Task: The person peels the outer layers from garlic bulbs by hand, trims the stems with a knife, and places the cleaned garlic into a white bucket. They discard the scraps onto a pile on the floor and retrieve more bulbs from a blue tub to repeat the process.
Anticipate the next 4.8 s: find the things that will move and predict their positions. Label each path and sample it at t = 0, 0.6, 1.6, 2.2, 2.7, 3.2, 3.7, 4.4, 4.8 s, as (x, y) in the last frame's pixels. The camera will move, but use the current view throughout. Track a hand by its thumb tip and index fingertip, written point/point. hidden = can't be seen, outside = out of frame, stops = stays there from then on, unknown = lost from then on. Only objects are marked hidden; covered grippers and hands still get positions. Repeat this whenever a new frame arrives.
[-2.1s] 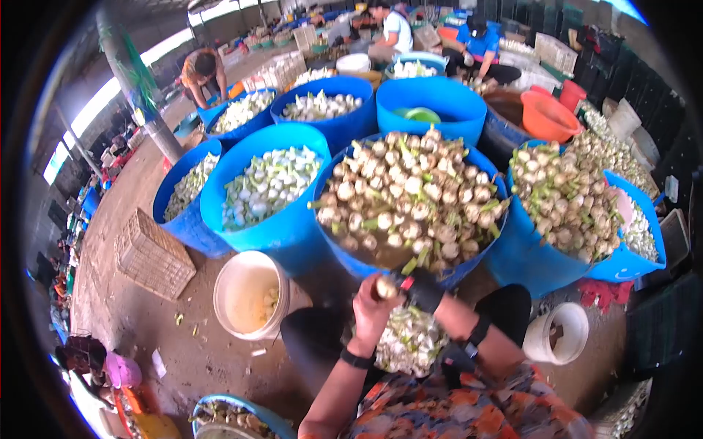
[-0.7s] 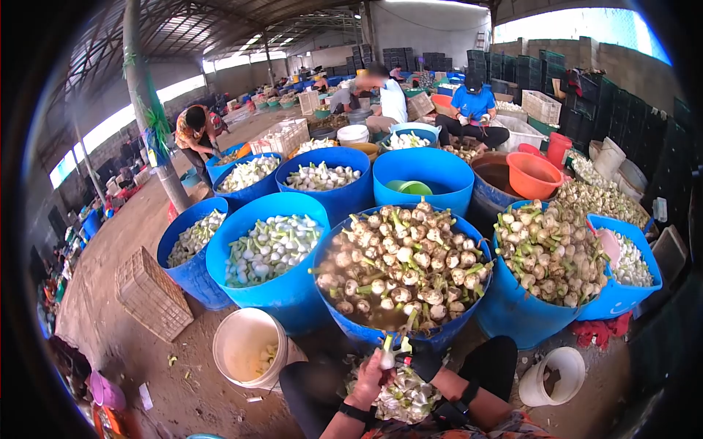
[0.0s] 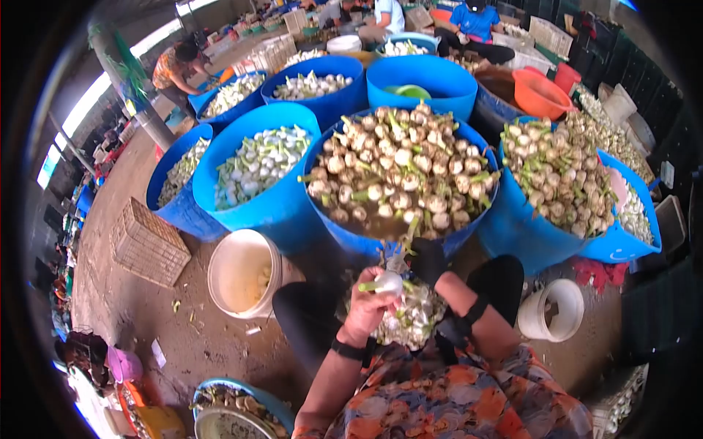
small red-handled knife: (408, 282) (410, 288) (417, 289) (416, 300) (414, 312) (386, 260) (364, 219) (389, 228) (390, 260)
garlic bulb with green stem: hidden hidden hidden hidden hidden hidden (358, 209) (376, 237) (380, 263)
left hand: (393, 295)/(385, 272) (403, 295)/(390, 275) (388, 282)/(392, 270) (369, 274)/(385, 277) (361, 269)/(376, 274) (360, 265)/(375, 267) (275, 258)/(296, 253) (373, 244)/(376, 239) (394, 270)/(380, 256)
right hand: (405, 262)/(408, 249) (405, 282)/(403, 274) (407, 278)/(405, 275) (401, 293)/(395, 273) (404, 307)/(402, 303) (388, 317)/(381, 311) (366, 216)/(360, 209) (377, 222)/(381, 224) (381, 249)/(385, 258)

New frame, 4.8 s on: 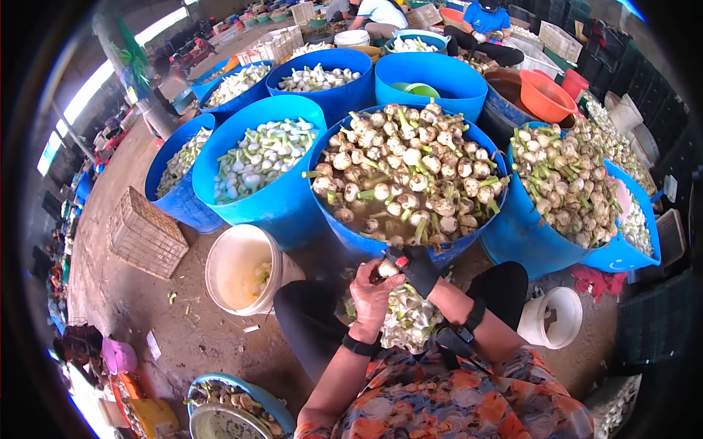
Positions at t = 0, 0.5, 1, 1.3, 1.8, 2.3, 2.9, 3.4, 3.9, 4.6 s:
small red-handled knife: (398, 264) (412, 284) (409, 293) (413, 286) (406, 284) (415, 297) (425, 285) (426, 300) (404, 303) (368, 226)
garlic bulb with green stem: (388, 268) (389, 279) (385, 280) (391, 285) (388, 289) (398, 297) (387, 301) (383, 299) (387, 291) hidden
left hand: (403, 276)/(388, 260) (389, 282)/(384, 269) (390, 276)/(390, 269) (382, 276)/(396, 282) (403, 297)/(394, 276) (408, 304)/(397, 285) (396, 304)/(396, 293) (368, 283)/(386, 288) (374, 272)/(388, 277) (301, 253)/(314, 253)
right hand: (389, 253)/(393, 262) (402, 281)/(396, 274) (399, 284)/(397, 272) (405, 280)/(407, 277) (411, 283)/(405, 265) (411, 289)/(408, 284) (417, 275)/(417, 273) (413, 295)/(412, 289) (399, 295)/(391, 285) (365, 222)/(365, 209)

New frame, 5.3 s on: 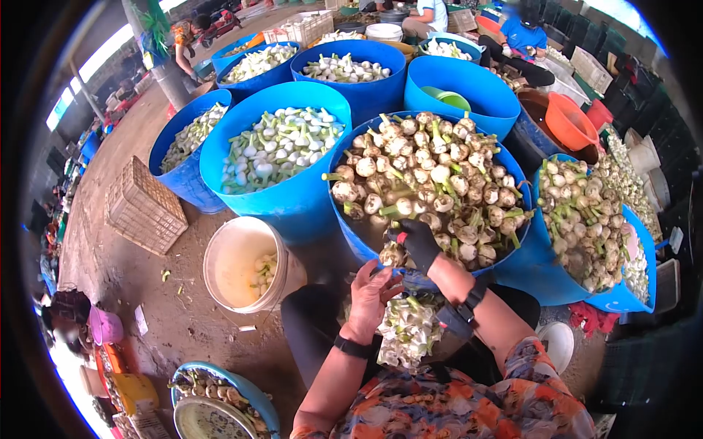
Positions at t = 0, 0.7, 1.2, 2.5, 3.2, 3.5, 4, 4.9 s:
small red-handled knife: (400, 239) (419, 294) (431, 297) (433, 323) (433, 332) (433, 338) (428, 325) (443, 335)
garlic bulb with green stem: (392, 255) (398, 295) (402, 296) (407, 318) (410, 320) (416, 317) (414, 325) (422, 327)
left hand: (384, 269)/(386, 261) (410, 305)/(398, 287) (394, 302)/(399, 290) (402, 307)/(416, 306) (421, 328)/(415, 303) (425, 330)/(414, 304) (427, 340)/(420, 316) (430, 341)/(421, 315)
right hand: (390, 233)/(388, 233) (410, 286)/(408, 286) (425, 283)/(426, 289) (418, 319)/(415, 305) (426, 320)/(423, 305) (427, 326)/(430, 311) (430, 312)/(436, 312) (436, 326)/(435, 316)

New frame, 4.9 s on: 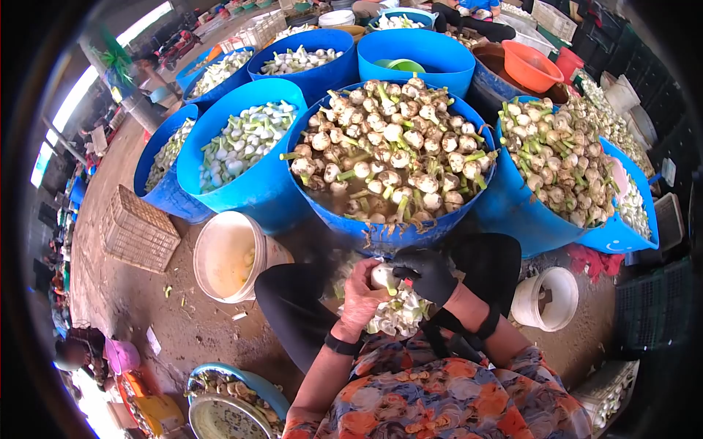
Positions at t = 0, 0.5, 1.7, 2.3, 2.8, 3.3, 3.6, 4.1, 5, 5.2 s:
small red-handled knife: (406, 282) (409, 274) (393, 284) (404, 299) (399, 258) (392, 208) (402, 233) (389, 256) (403, 266) (404, 269)
garlic bulb with green stem: (383, 277) (378, 273) (378, 256) (337, 240) hidden hidden hidden hidden hidden hidden
garlic bulb with green stem: hidden hidden hidden hidden hidden (369, 203) (365, 236) (364, 255) (369, 265) (370, 264)
left hand: (396, 290)/(382, 265) (376, 267)/(377, 254) (348, 246)/(372, 246) (313, 230)/(337, 230) (329, 214)/(340, 214) (340, 222)/(356, 229) (351, 230)/(368, 222) (361, 253)/(364, 246) (359, 257)/(377, 262) (360, 258)/(376, 259)
right hand: (398, 273)/(393, 262) (399, 262)/(396, 260) (387, 277)/(388, 265) (404, 297)/(414, 290) (387, 196)/(384, 190) (391, 200)/(380, 192) (385, 221)/(382, 209) (376, 243)/(375, 240) (390, 264)/(385, 254) (395, 264)/(390, 254)

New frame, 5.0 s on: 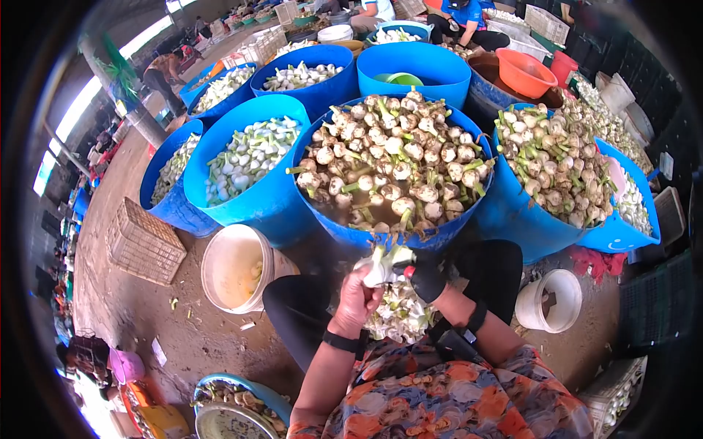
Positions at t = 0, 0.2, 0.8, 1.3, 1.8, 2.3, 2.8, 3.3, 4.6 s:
small red-handled knife: (406, 271) (408, 274) (407, 256) (405, 279) (402, 277) (397, 295) (381, 252) (370, 221) (397, 258)
garlic bulb with green stem: (375, 271) (375, 270) (385, 281) (381, 276) (374, 284) (373, 290) (359, 266) (218, 149) hidden
left hand: (365, 263)/(382, 268) (366, 264)/(381, 266) (393, 291)/(390, 268) (379, 288)/(378, 263) (360, 279)/(370, 266) (361, 277)/(380, 260) (346, 253)/(360, 249) (280, 205)/(299, 201) (387, 266)/(361, 248)
right hand: (394, 269)/(390, 260) (400, 269)/(394, 260) (404, 250)/(407, 238) (391, 283)/(389, 267) (397, 268)/(406, 264) (391, 284)/(376, 265) (400, 309)/(404, 300) (370, 216)/(364, 197) (385, 246)/(384, 246)

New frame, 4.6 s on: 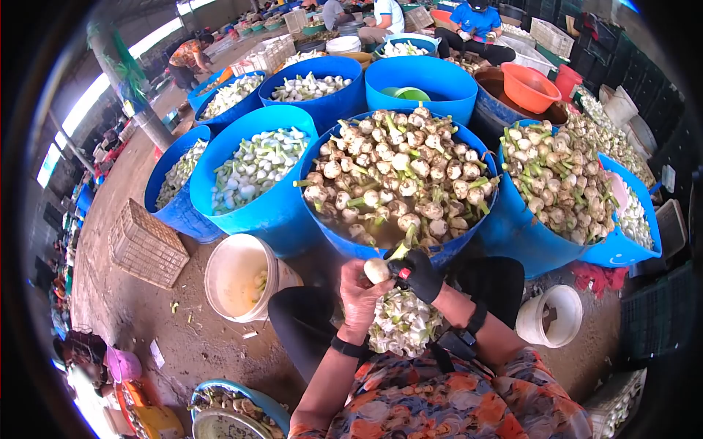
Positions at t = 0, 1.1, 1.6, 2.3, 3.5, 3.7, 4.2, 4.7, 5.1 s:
small red-handled knife: (402, 274) (411, 289) (409, 297) (417, 302) (420, 306) (411, 307) (424, 293) (468, 276) hidden
garlic bulb with green stem: (378, 270) (385, 282) (381, 292) (386, 296) (387, 296) (389, 292) (399, 300) (373, 296) (335, 263)
left hand: (392, 283)/(367, 264) (381, 278)/(393, 276) (393, 295)/(380, 283) (396, 305)/(382, 283) (379, 292)/(391, 288) (393, 299)/(390, 283) (399, 309)/(399, 287) (360, 290)/(370, 285) (313, 249)/(337, 251)
right hand: (391, 263)/(389, 262) (400, 285)/(400, 269) (400, 290)/(400, 273) (406, 292)/(406, 267) (407, 297)/(409, 282) (405, 296)/(406, 284) (418, 281)/(420, 280) (455, 269)/(450, 262) (413, 302)/(405, 284)

